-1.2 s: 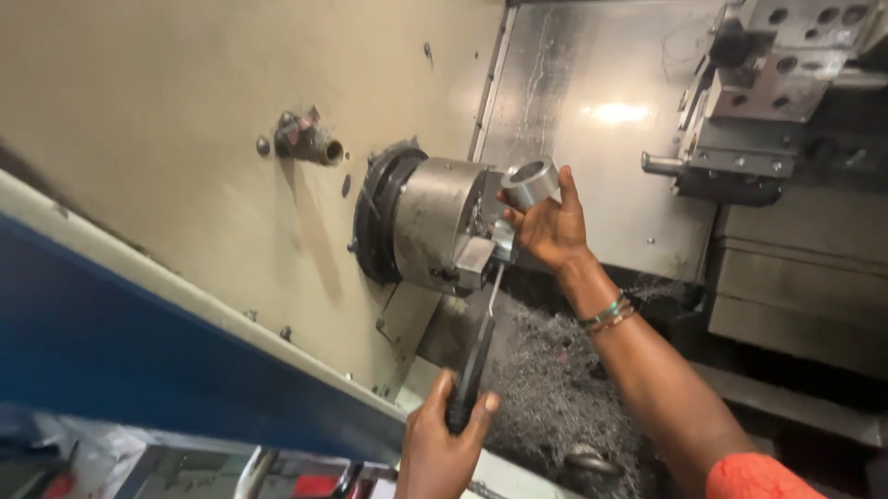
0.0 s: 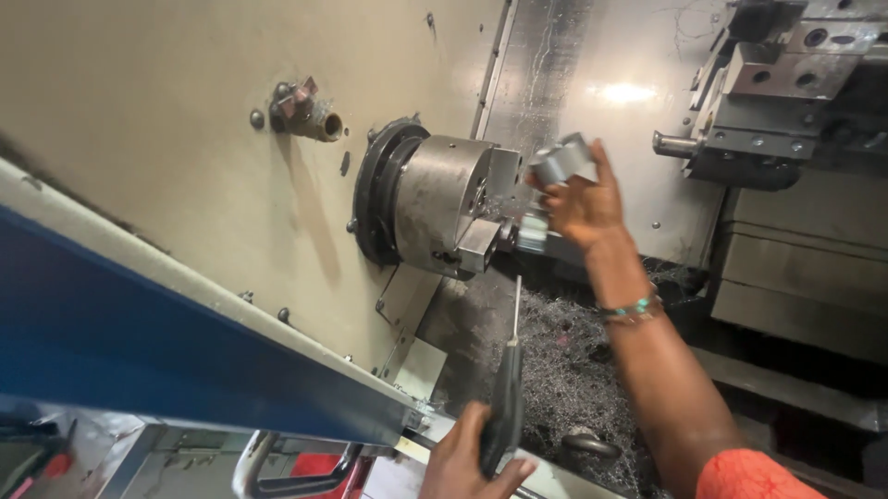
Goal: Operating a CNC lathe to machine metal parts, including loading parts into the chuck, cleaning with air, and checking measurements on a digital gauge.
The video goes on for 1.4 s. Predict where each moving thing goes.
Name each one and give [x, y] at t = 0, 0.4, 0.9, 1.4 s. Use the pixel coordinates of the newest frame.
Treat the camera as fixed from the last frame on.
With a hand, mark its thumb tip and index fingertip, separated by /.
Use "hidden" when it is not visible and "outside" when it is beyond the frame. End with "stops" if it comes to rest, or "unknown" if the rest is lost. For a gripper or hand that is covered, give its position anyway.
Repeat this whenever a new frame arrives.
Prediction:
black air blow gun: [505, 395] [522, 306] [554, 292] [575, 334]
thick steel ring: [562, 161] [660, 258] [680, 279] [633, 269]
thin-walled shiny steel ring: [531, 231] [623, 321] [643, 338] [614, 326]
left hand: [530, 458]/[495, 418] [561, 339]/[521, 345] [584, 319]/[542, 312] [606, 385]/[562, 367]
right hand: [598, 138]/[545, 157] [712, 244]/[650, 243] [737, 266]/[671, 263] [682, 256]/[623, 258]

